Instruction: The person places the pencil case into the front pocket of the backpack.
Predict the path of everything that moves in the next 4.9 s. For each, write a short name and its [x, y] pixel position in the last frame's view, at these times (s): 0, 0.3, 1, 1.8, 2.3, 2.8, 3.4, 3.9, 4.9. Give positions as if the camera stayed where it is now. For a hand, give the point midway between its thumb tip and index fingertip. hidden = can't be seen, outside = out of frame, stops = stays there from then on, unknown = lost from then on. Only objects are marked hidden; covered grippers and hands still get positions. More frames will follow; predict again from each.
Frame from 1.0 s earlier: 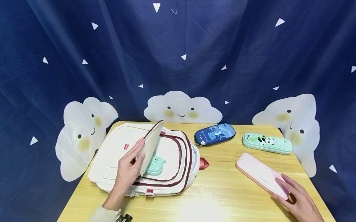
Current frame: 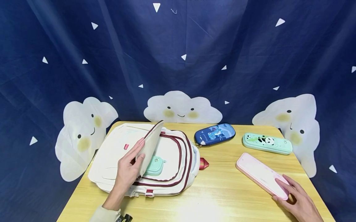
pink pencil case: [263, 176] [263, 176] [263, 177] [263, 176] [261, 172] [255, 168] [246, 164] [237, 159] [221, 153]
right hand: [275, 187] [275, 188] [276, 188] [277, 187] [274, 184] [269, 180] [260, 174] [251, 168] [235, 161]

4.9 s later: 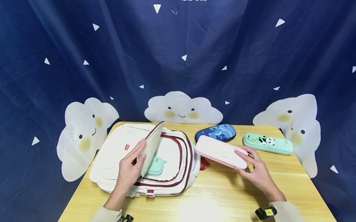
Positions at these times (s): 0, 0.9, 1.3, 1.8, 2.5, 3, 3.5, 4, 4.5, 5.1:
pink pencil case: [221, 153] [204, 150] [198, 149] [191, 148] [180, 148] [175, 149] [172, 148] [169, 148] stops
right hand: [235, 161] [217, 155] [210, 155] [204, 154] [193, 152] [187, 152] [183, 151] [179, 151] [178, 153] [181, 153]

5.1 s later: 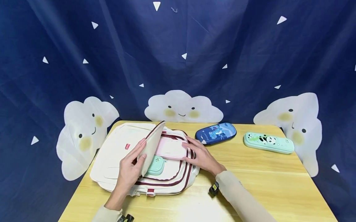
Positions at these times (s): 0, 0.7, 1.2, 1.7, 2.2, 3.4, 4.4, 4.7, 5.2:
pink pencil case: [168, 148] [167, 148] [165, 147] [164, 147] stops
right hand: [181, 152] [178, 152] [174, 152] [169, 153] [166, 153] [166, 154] [172, 149] [182, 147] [193, 146]

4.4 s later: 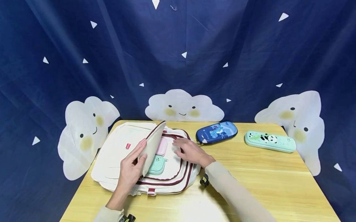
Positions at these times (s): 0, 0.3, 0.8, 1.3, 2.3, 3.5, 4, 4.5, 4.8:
right hand: [173, 148] [183, 147] [193, 145] [202, 142] [216, 137] [222, 134] stops

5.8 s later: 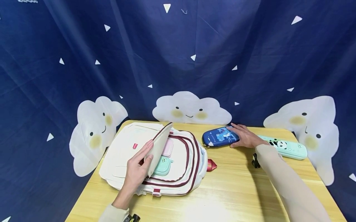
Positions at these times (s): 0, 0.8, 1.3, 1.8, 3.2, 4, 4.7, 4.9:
blue dinosaur pencil case: [222, 136] [222, 137] [222, 138] [222, 139] [225, 138] [227, 139] [226, 143] [224, 143]
right hand: [228, 137] [228, 139] [229, 139] [229, 140] [233, 141] [236, 143] [234, 147] [232, 148]

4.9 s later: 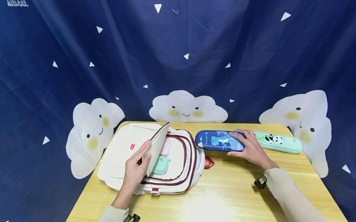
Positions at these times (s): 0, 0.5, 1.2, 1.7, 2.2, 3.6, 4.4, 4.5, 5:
blue dinosaur pencil case: [220, 141] [216, 143] [206, 147] [199, 152] [191, 156] [177, 160] [169, 160] [169, 160] [171, 162]
right hand: [228, 145] [224, 147] [214, 151] [206, 155] [200, 159] [183, 164] [171, 164] [171, 165] [175, 167]

